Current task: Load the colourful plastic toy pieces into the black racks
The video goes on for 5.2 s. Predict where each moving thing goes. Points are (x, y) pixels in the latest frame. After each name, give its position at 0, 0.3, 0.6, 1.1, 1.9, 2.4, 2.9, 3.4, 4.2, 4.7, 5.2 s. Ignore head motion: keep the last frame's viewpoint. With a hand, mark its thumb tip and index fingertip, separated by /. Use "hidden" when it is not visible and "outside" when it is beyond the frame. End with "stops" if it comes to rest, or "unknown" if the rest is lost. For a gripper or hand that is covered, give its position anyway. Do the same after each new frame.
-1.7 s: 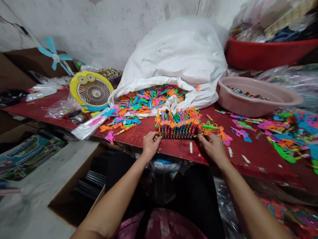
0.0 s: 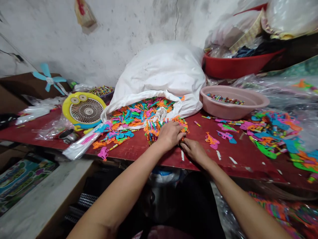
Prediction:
black rack loaded with colourful toy pieces: (164, 131) (165, 132) (160, 133) (161, 130) (157, 132) (156, 131) (155, 131) (153, 133) (149, 135) (153, 136) (161, 137)
orange and blue toy piece: hidden (183, 127) (183, 127) (183, 127) (183, 127) (183, 127) (174, 137) (171, 139) (169, 152) (161, 172) (171, 156)
left hand: (185, 134)/(184, 133) (165, 138)/(172, 134) (159, 144)/(156, 140) (162, 144)/(160, 146) (153, 151)/(146, 144) (158, 155)/(146, 142) (161, 153)/(145, 140) unknown
right hand: (181, 144)/(180, 147) (171, 151)/(167, 147) (180, 142)/(178, 141) (175, 144)/(172, 144) (183, 140)/(180, 139) (187, 127)/(182, 125) (181, 140)/(182, 140) (164, 147)/(167, 144) (162, 157)/(162, 159) (159, 171)/(155, 166) (166, 159)/(168, 155)

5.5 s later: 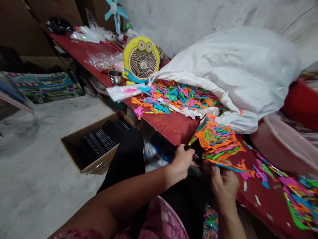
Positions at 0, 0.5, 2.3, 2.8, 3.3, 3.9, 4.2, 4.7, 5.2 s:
black rack loaded with colourful toy pieces: (215, 139) (214, 144) (210, 135) (206, 131) (212, 128) (211, 126) (209, 125) (204, 122) (200, 122)
orange and blue toy piece: (229, 167) (218, 169) (209, 154) (198, 150) hidden hidden hidden hidden hidden
left hand: (194, 151)/(194, 148) (194, 157)/(196, 155) (201, 153)/(198, 150) (205, 155)/(208, 146) (206, 155)/(209, 154) (208, 151)/(207, 149) (202, 142)/(198, 141) (198, 136)/(195, 137) (189, 132)/(181, 132)
right hand: (213, 164)/(211, 166) (210, 168)/(208, 173) (204, 155)/(202, 157) (196, 153)/(194, 153) (223, 153)/(216, 145) (215, 143)/(210, 143) (207, 146)/(202, 141) (192, 139)/(190, 138) (198, 138)/(193, 135)

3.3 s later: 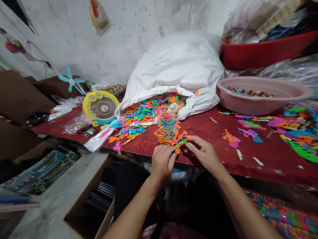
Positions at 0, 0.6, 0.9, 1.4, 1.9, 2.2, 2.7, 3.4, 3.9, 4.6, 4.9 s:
black rack loaded with colourful toy pieces: (168, 127) (167, 126) (167, 125) (167, 123) (164, 125) (166, 125) (164, 125) (164, 127) (161, 127) (163, 126) (163, 125)
left hand: (176, 153)/(179, 150) (178, 148)/(178, 146) (170, 143)/(169, 143) (166, 139)/(164, 141) (158, 140)/(153, 144) (163, 143)/(164, 146) (160, 141)/(160, 142) (161, 146)/(161, 145) (162, 145)/(162, 146) (162, 145)/(161, 144) (161, 144)/(160, 144)
right hand: (187, 143)/(183, 138) (177, 138)/(177, 139) (179, 142)/(175, 140) (169, 143)/(168, 142) (174, 138)/(170, 137) (183, 120)/(181, 115) (178, 125)/(175, 120) (177, 126)/(176, 123) (173, 135)/(164, 122) (162, 134)/(160, 131) (161, 134)/(160, 130)

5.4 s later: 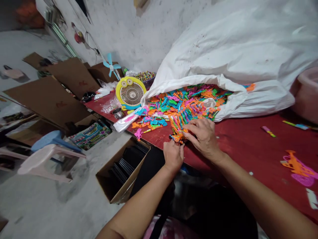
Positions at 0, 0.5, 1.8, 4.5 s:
black rack loaded with colourful toy pieces: (189, 123) (191, 119) (183, 118) (199, 130)
left hand: (183, 143)/(182, 142) (183, 141)/(183, 137) (179, 146)/(181, 141) (190, 149)/(187, 150)
right hand: (185, 131)/(183, 128) (186, 135)/(182, 122) (178, 135)/(170, 125) (248, 160)/(244, 151)

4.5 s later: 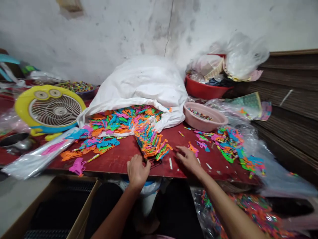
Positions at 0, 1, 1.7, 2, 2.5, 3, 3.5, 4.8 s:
black rack loaded with colourful toy pieces: (151, 142) (164, 142) (165, 143) (165, 143) (165, 143) (165, 143) (164, 143) (162, 143)
pink and orange toy piece: hidden hidden (193, 156) (184, 165) (189, 171) (199, 159) (186, 156) (184, 149)
left hand: (146, 160)/(144, 162) (164, 166)/(166, 160) (184, 171)/(188, 178) (186, 174)/(186, 181) (187, 182)/(188, 192) (164, 153)/(163, 143) (165, 149)/(166, 139) (161, 145)/(166, 139)

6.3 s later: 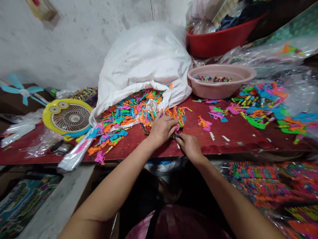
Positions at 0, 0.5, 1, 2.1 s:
black rack loaded with colourful toy pieces: (163, 122) (167, 123) (162, 123) (155, 124)
left hand: (177, 126)/(179, 123) (173, 128)/(173, 119) (171, 144)/(169, 137) (150, 142)/(147, 136)
right hand: (176, 138)/(175, 138) (187, 135)/(184, 130) (184, 131)/(180, 128) (169, 144)/(168, 143)

